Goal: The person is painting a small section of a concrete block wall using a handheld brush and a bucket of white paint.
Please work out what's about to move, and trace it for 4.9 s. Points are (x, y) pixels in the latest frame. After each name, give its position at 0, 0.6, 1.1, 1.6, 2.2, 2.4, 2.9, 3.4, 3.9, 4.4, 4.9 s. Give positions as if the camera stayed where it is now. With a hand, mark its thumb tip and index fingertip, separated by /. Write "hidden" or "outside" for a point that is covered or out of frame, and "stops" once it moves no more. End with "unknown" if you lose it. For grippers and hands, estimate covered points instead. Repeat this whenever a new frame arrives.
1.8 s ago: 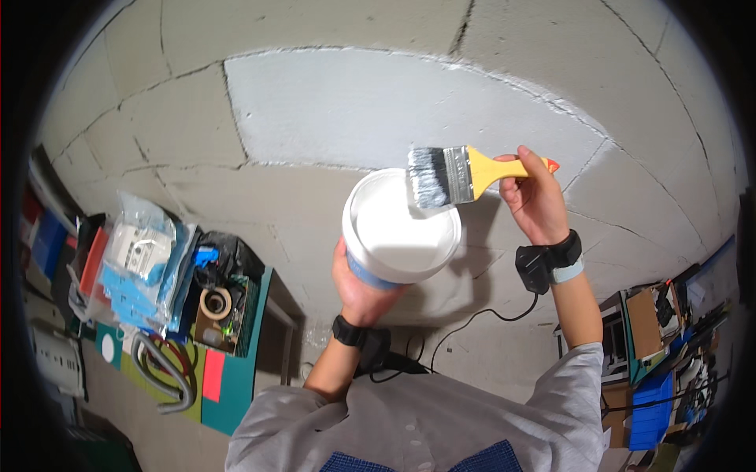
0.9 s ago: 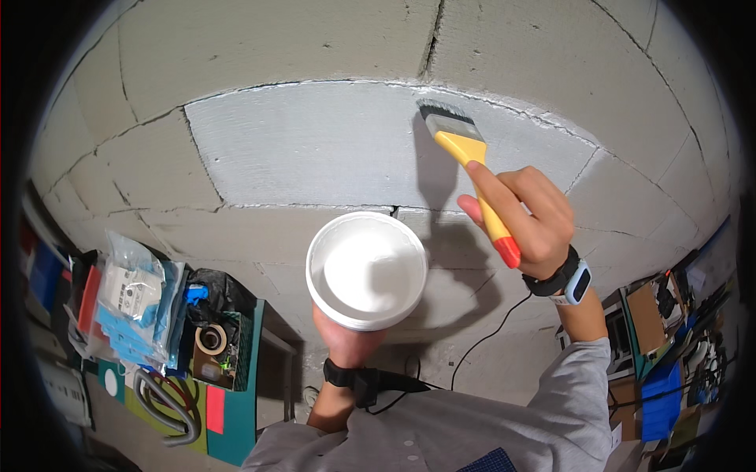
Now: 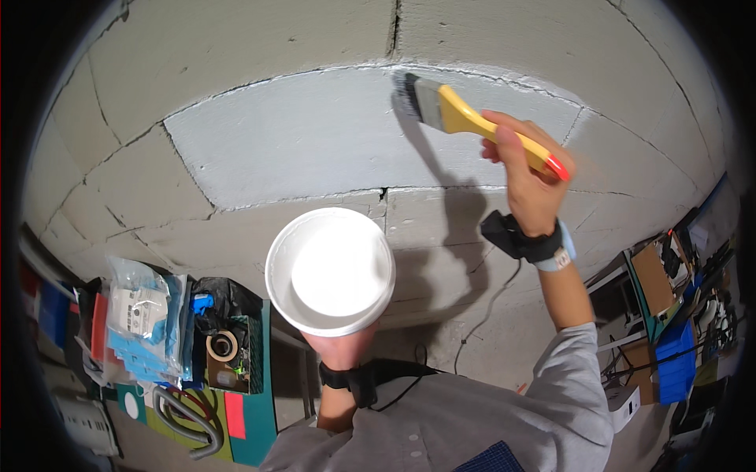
white plastic paint bucket: (331, 273) (307, 280) (283, 282) (269, 264) (262, 261) (262, 263) (262, 261) (262, 255) (273, 259) (265, 262) hidden
yellow-handled paintbrush with red tip: (467, 119) (555, 138) (466, 128) (454, 126) (443, 138) (412, 139) (508, 146) (491, 143) (416, 157) (527, 173) (443, 172)
left hand: (314, 297)/(328, 268) (282, 307)/(319, 274) (259, 305)/(298, 272) (240, 280)/(284, 254) (232, 269)/(276, 250) (230, 268)/(275, 249) (236, 272)/(280, 252) (275, 269)/(298, 237) (248, 268)/(291, 239) (252, 271)/(281, 242) unknown
right hand: (491, 129)/(485, 113) (572, 155)/(569, 143) (466, 154)/(479, 135) (472, 144)/(475, 130) (450, 162)/(455, 146) (420, 165)/(423, 148) (520, 170)/(524, 156) (506, 168)/(507, 154) (429, 187)/(433, 163) (537, 193)/(540, 179) (455, 203)/(460, 182)

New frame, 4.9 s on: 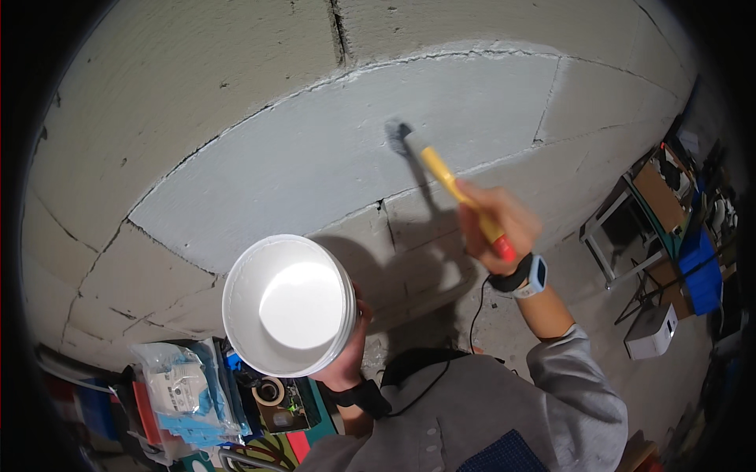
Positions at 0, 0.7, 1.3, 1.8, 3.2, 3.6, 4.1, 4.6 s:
white plastic paint bucket: hidden hidden hidden hidden (285, 314) (293, 307) (288, 300) (298, 300)
yellow-handled paintbrush with red tip: (439, 171) (435, 196) (429, 210) (464, 152) (373, 162) (507, 109) (469, 113) (449, 128)
right hand: (461, 200)/(461, 179) (456, 221)/(454, 202) (448, 234)/(448, 215) (477, 179)/(484, 156) (416, 188)/(401, 172) (537, 127)/(531, 116) (504, 121)/(495, 111) (479, 140)/(477, 129)

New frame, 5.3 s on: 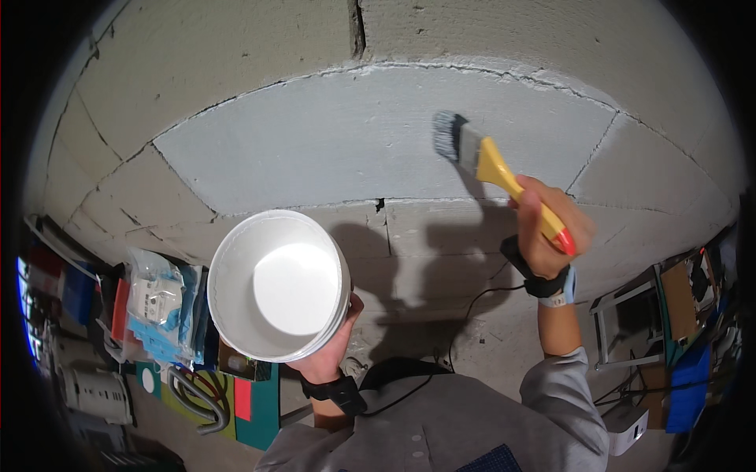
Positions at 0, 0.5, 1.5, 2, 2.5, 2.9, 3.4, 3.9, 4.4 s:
white plastic paint bucket: (279, 287) (283, 288) (255, 320) (228, 363) (226, 329) (235, 309) (226, 282) (226, 275) (232, 272)
yellow-handled paintbrush with red tip: (497, 171) (459, 186) (554, 195) (521, 232) (565, 159) (543, 148) (364, 155) (315, 178) (379, 144)
left hand: (263, 307)/(303, 266) (266, 312)/(314, 262) (235, 348)/(284, 304) (210, 385)/(247, 351) (212, 355)/(246, 319) (212, 336)/(251, 296) (202, 304)/(239, 274) (203, 291)/(241, 266) (205, 289)/(247, 263)
right hand: (525, 189)/(525, 179) (483, 213)/(489, 197) (568, 210)/(567, 200) (555, 253)/(536, 230) (580, 199)/(582, 166) (547, 184)/(556, 155) (376, 203)/(383, 163) (330, 219)/(325, 184) (410, 204)/(374, 170)

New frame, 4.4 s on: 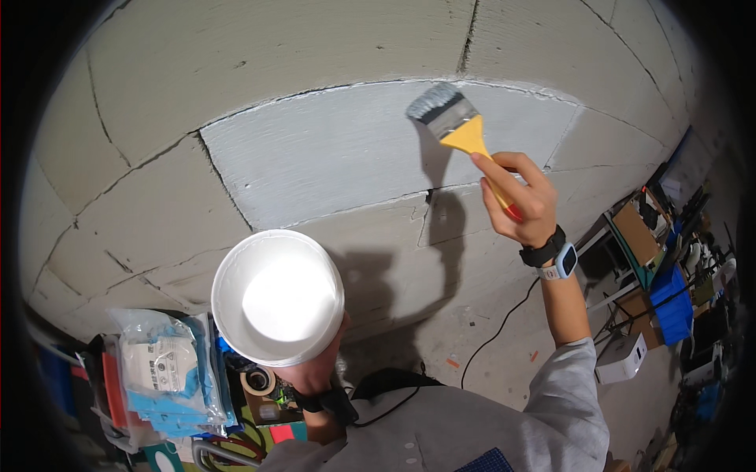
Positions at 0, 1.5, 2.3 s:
white plastic paint bucket: (278, 299) (304, 289) hidden
yellow-handled paintbrush with red tip: (468, 139) (539, 140) (515, 177)
left hand: (250, 325)/(289, 286) (280, 313)/(312, 274) unknown
right hand: (488, 181)/(476, 156) (543, 173)/(546, 149) (529, 207)/(527, 185)

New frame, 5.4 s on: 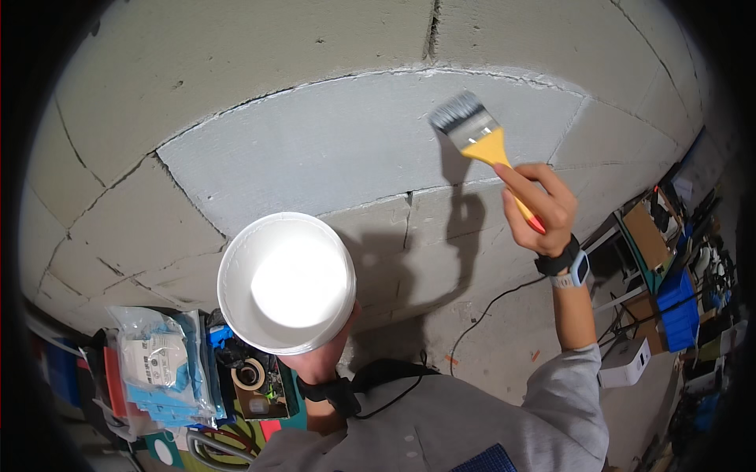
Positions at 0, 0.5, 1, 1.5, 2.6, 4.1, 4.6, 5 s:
white plastic paint bucket: hidden hidden (288, 281) (280, 283) (313, 281) (281, 283) stops
yellow-handled paintbrush with red tip: (488, 150) (514, 165) (492, 188) (480, 174) (485, 201) (430, 152) (452, 166) (464, 145)
right hand: (513, 191)/(504, 168) (532, 197)/(524, 175) (513, 215)/(507, 192) (489, 217)/(490, 188) (501, 228)/(501, 204) (436, 196)/(443, 162) (454, 203)/(464, 173) (487, 179)/(487, 153)

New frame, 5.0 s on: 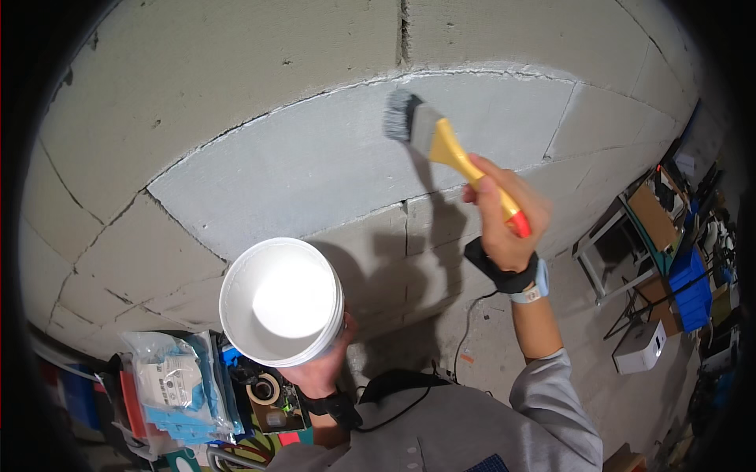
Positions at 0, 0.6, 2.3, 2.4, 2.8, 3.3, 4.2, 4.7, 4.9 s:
white plastic paint bucket: (282, 302) (288, 302) (281, 304) (286, 302) (292, 302) (294, 328) (291, 404) (280, 422) (276, 411)
yellow-handled paintbrush with red tip: (450, 150) (512, 135) (498, 176) (436, 203) (512, 189) (510, 198) (509, 228) (421, 257) (411, 255)
left hand: (262, 327)/(300, 289) (298, 323)/(304, 287) (266, 327)/(299, 290) (267, 327)/(305, 289) (273, 329)/(313, 290) (284, 350)/(318, 302) (281, 431)/(306, 388) (268, 453)/(284, 412) (263, 446)/(279, 402)
right hand: (478, 182)/(475, 156) (547, 152)/(532, 138) (512, 200)/(513, 177) (462, 229)/(460, 207) (518, 214)/(517, 195) (520, 217)/(520, 200) (548, 229)/(521, 222) (465, 264)/(440, 250) (454, 259)/(428, 252)

